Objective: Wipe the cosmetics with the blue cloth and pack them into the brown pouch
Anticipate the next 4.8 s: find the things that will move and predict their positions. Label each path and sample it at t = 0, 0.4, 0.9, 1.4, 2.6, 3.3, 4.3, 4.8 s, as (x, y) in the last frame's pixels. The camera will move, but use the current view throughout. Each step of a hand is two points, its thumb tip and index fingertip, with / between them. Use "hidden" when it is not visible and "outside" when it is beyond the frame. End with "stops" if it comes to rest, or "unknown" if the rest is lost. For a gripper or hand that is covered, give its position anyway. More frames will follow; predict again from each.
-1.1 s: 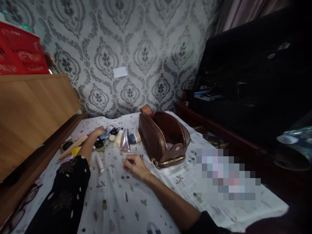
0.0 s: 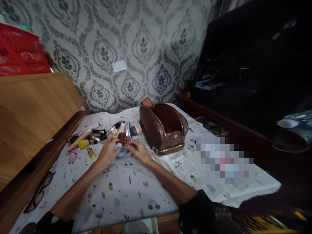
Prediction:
blue cloth: (120, 151) (116, 139) (122, 141) (119, 138) (120, 150) (119, 156) (125, 147) (116, 156)
dark red bottle with white cap: (123, 138) (123, 145) (126, 148) (125, 147) (124, 154) (125, 153) (129, 149) (126, 149)
left hand: (120, 146)/(121, 143) (116, 136)/(117, 133) (120, 140)/(121, 137) (117, 141)/(117, 141) (125, 146)/(124, 150) (122, 143)/(120, 150) (128, 157)/(133, 154) (115, 163)/(121, 157)
right hand: (127, 146)/(126, 145) (129, 147)/(128, 144) (125, 153)/(126, 145) (131, 151)/(131, 149) (126, 150)/(127, 145) (129, 144)/(132, 143) (130, 142)/(132, 143) (129, 144)/(130, 141)

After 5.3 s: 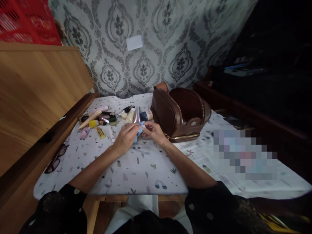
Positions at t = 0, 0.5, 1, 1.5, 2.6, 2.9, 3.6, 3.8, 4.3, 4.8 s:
blue cloth: (138, 132) (124, 137) (125, 145) (133, 135) (130, 135) (131, 135) (132, 134) (133, 135) (127, 138) (131, 134)
dark red bottle with white cap: (140, 130) (134, 131) (136, 131) (140, 130) (138, 130) (135, 131) (139, 132) (140, 133) (136, 133) (138, 132)
left hand: (137, 131)/(142, 129) (123, 135)/(121, 134) (124, 150)/(124, 149) (132, 136)/(137, 132) (130, 137)/(131, 135) unknown
right hand: (139, 128)/(143, 128) (140, 127)/(144, 128) (140, 127)/(144, 128) (140, 128)/(142, 127) (139, 129)/(139, 127) (139, 129)/(139, 127) (139, 127)/(142, 128) (139, 126)/(145, 129) (135, 135)/(136, 130) (135, 134)/(135, 132)

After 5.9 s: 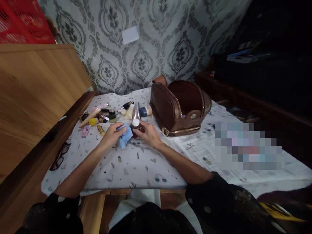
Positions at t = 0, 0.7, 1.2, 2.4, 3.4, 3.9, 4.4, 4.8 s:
blue cloth: (125, 135) (126, 135) (138, 127) hidden hidden hidden (151, 99) (137, 129)
dark red bottle with white cap: (136, 127) (137, 123) (144, 117) (173, 88) hidden hidden (173, 90) (173, 91)
left hand: (128, 128)/(126, 130) (129, 125)/(128, 127) (138, 118)/(135, 117) (166, 99)/(166, 101) (162, 102)/(164, 103) (167, 97)/(169, 99) (160, 81)/(164, 81) (141, 121)/(142, 120)
right hand: (134, 130)/(134, 127) (140, 118)/(141, 117) (146, 115)/(147, 112) (182, 86)/(177, 87) (172, 89)/(170, 89) (174, 89)/(171, 89) (178, 83)/(175, 85) (168, 99)/(174, 105)

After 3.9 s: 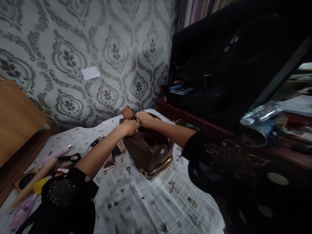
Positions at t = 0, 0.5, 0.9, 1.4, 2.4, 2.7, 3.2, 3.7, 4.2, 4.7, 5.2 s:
blue cloth: hidden (118, 140) (108, 179) (105, 174) (101, 173) (91, 160) (86, 160) (85, 158) (82, 182) (83, 188) (93, 164)
black bottle with silver cap: (96, 143) (96, 143) (96, 143) (96, 143) (96, 143) (96, 143) (96, 143) (93, 139) (96, 157) (101, 175) (101, 178)
left hand: (135, 130)/(137, 131) (123, 120)/(128, 119) (112, 167)/(113, 164) (103, 172)/(105, 165) (96, 166)/(100, 163) (84, 154)/(87, 149) (93, 146)/(89, 147) (91, 144)/(86, 144) (90, 162)/(88, 157) (99, 162)/(97, 165) (104, 149)/(98, 151)
right hand: (139, 122)/(137, 121) (141, 118)/(139, 118) (134, 140)/(142, 144) (113, 172)/(109, 165) (110, 172)/(107, 171) (109, 172)/(108, 174) (107, 173)/(104, 172) (108, 172)/(103, 173) (108, 172)/(104, 172) (109, 171)/(108, 173) (110, 172)/(108, 173)

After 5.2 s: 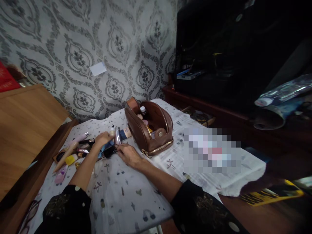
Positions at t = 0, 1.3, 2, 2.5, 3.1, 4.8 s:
blue cloth: (106, 148) (100, 149) (106, 163) (110, 156) (115, 154) (123, 160)
cream tube with white cap: (112, 135) (117, 154) (117, 160) (118, 156) (123, 153) (130, 151)
black bottle with silver cap: (109, 152) (99, 171) stops
left hand: (114, 136)/(109, 138) (96, 139)/(102, 138) (112, 147)/(112, 146) (102, 142)/(109, 140) (113, 147)/(112, 140) (122, 154)/(126, 150)
right hand: (119, 153)/(117, 153) (114, 150)/(115, 153) (114, 168)/(113, 160) (116, 156)/(115, 156) (119, 148)/(119, 144) (126, 137)/(125, 142)

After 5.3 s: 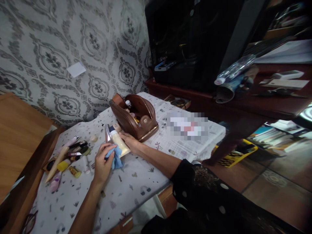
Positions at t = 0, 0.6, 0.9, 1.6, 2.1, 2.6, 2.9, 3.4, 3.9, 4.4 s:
blue cloth: (115, 157) (120, 156) (117, 156) (110, 156) (112, 156) (108, 158) (100, 164) (97, 167) (98, 166) (96, 168)
cream tube with white cap: (119, 143) (120, 140) (122, 141) (120, 149) (117, 143) (114, 143) (114, 154) (113, 160) (109, 153) (111, 159)
left hand: (113, 150)/(116, 146) (117, 152)/(121, 147) (115, 151)/(117, 146) (108, 149)/(108, 146) (111, 152)/(112, 147) (110, 152)/(108, 151) (100, 148)/(103, 151) (99, 151)/(105, 150) (101, 150)/(104, 152) (98, 150)/(102, 151)
right hand: (117, 132)/(116, 136) (116, 131)/(114, 136) (119, 130)/(113, 136) (114, 136)/(108, 144) (112, 140)/(114, 138) (112, 141)/(112, 140) (107, 152)/(108, 150) (105, 155)/(106, 160) (105, 161)/(108, 154) (105, 153)/(107, 159)

